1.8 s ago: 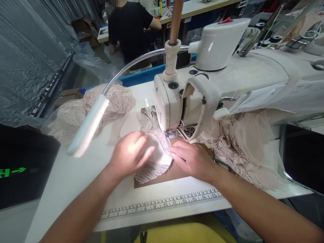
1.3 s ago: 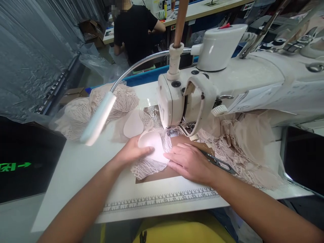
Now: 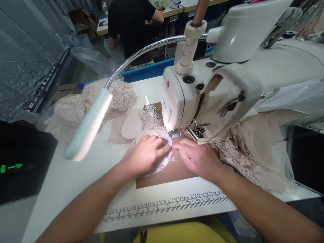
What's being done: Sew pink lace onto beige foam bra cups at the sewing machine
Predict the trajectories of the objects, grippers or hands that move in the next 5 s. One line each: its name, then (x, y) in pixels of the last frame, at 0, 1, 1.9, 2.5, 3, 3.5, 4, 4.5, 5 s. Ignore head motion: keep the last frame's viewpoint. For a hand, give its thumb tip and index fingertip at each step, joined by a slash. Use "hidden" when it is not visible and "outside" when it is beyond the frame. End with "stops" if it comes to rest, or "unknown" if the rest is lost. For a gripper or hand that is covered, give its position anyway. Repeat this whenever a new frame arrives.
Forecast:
foam bra cup with pink lace: (152, 150) (154, 154) (153, 144) (151, 142) (151, 138) stops
left hand: (161, 154)/(172, 147) (164, 150)/(171, 139) (163, 144)/(166, 134) (165, 152)/(171, 143) (169, 154)/(171, 139) (169, 162)/(172, 147) (166, 153)/(163, 156) (167, 160)/(172, 156) (168, 160)/(170, 156)
right hand: (183, 149)/(173, 148) (180, 145)/(171, 140) (181, 145)/(170, 141) (180, 147)/(172, 144) (183, 145)/(174, 142) (185, 150)/(176, 148) (181, 156)/(173, 154) (175, 165)/(172, 163) (184, 159)/(175, 157)

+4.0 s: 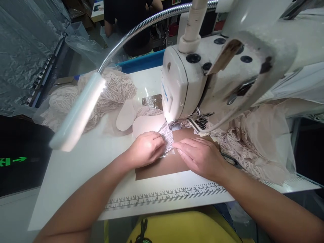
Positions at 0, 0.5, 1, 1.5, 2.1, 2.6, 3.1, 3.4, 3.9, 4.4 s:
foam bra cup with pink lace: (151, 131) (151, 131) (151, 130) (151, 129) (149, 124) (147, 121) (146, 118) (142, 135) (140, 138) (132, 138)
left hand: (166, 146)/(163, 149) (167, 153)/(172, 149) (168, 152)/(170, 149) (167, 142)/(171, 135) (163, 142)/(171, 135) (161, 135)/(168, 129) (163, 136)/(165, 127) (165, 164)/(159, 148) (159, 141)/(154, 148) (155, 141)/(148, 149)
right hand: (181, 149)/(173, 147) (175, 157)/(171, 156) (184, 151)/(175, 150) (182, 152)/(175, 151) (183, 143)/(173, 139) (182, 136)/(173, 133) (183, 138)/(172, 133) (179, 142)/(170, 138) (178, 145)/(171, 136) (167, 138)/(164, 135)

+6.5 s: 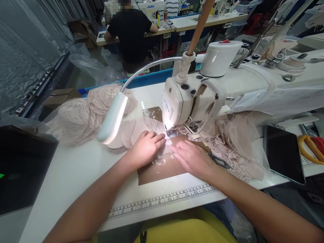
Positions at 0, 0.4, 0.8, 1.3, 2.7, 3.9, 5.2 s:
foam bra cup with pink lace: (142, 134) (143, 130) (142, 128) (132, 132) (161, 186) (162, 187) (165, 187)
black thread snips: (219, 161) (219, 161) (219, 161) (201, 153) (168, 156) (166, 153) (175, 155)
left hand: (159, 145)/(166, 140) (157, 142)/(164, 136) (155, 140)/(159, 132) (143, 137)/(149, 139) (164, 161)/(164, 162) (164, 165)/(165, 161) (162, 160)/(162, 160)
right hand: (176, 153)/(170, 148) (173, 148)/(167, 143) (173, 147)/(166, 141) (218, 160)/(202, 151) (168, 157)/(163, 153) (166, 155)/(163, 150) (169, 161)/(171, 161)

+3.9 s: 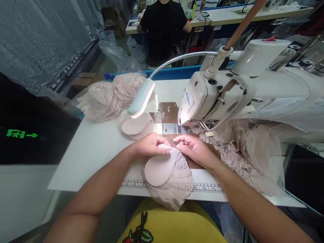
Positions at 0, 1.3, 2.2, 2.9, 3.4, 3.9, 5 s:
foam bra cup with pink lace: (165, 173) (168, 174) (167, 178) (176, 169) (203, 183) stops
foam bra cup with pink lace: (136, 126) (136, 126) (136, 126) (140, 131) (152, 156) (155, 163) (157, 166)
black thread snips: (176, 143) (184, 148) (188, 157) (175, 173) (180, 146) (175, 142) (173, 139)
left hand: (171, 154)/(172, 152) (171, 149)/(170, 150) (163, 153)/(161, 153) (148, 128)/(147, 119) (160, 138)/(158, 139) (169, 151)/(168, 141) (172, 149)/(171, 151)
right hand: (175, 146)/(172, 142) (176, 152)/(178, 154) (182, 161)/(185, 161) (183, 170)/(179, 174) (172, 150)/(170, 143) (169, 145)/(168, 148) (171, 145)/(168, 139)

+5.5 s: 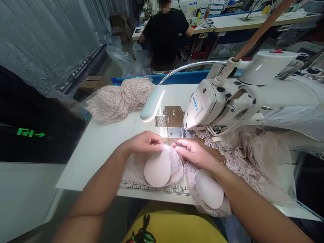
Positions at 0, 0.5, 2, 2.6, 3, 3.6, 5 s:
foam bra cup with pink lace: (209, 189) (209, 189) (209, 189) (191, 174) (133, 92) (137, 90) (137, 90)
foam bra cup with pink lace: (159, 168) (162, 168) (162, 172) (149, 167) (106, 98) (110, 99) (110, 99)
black thread snips: (179, 144) (183, 144) (194, 152) (212, 156) (208, 157) (204, 158) (237, 172)
left hand: (163, 149)/(160, 151) (174, 151)/(172, 153) (174, 156)/(173, 154) (139, 159)/(138, 158) (81, 89)/(83, 82) (123, 121)/(123, 107) (130, 188)/(141, 192)
right hand: (174, 147)/(174, 151) (178, 146)/(174, 143) (189, 154)/(185, 148) (200, 157)/(197, 162) (134, 95)/(128, 87) (204, 161)/(197, 157) (235, 175)/(228, 163)

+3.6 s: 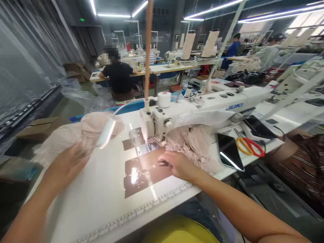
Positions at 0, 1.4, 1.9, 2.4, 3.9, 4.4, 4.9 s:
black thread snips: (165, 163) (190, 163) (150, 182) (142, 181) (183, 161) stops
beige foam cups with sheer mesh: hidden (118, 215) (126, 207) (130, 216) (97, 197) (83, 192) (83, 192)
pink lace piece: hidden hidden hidden hidden hidden (166, 226) (168, 238)
left hand: (87, 157)/(85, 143) (93, 212)/(109, 216) (128, 196)/(130, 181) (133, 208)/(136, 185) (103, 198)/(96, 180) unknown
right hand: (165, 165)/(159, 164) (187, 166)/(182, 159) (149, 187)/(141, 183) (140, 184)/(139, 187) unknown

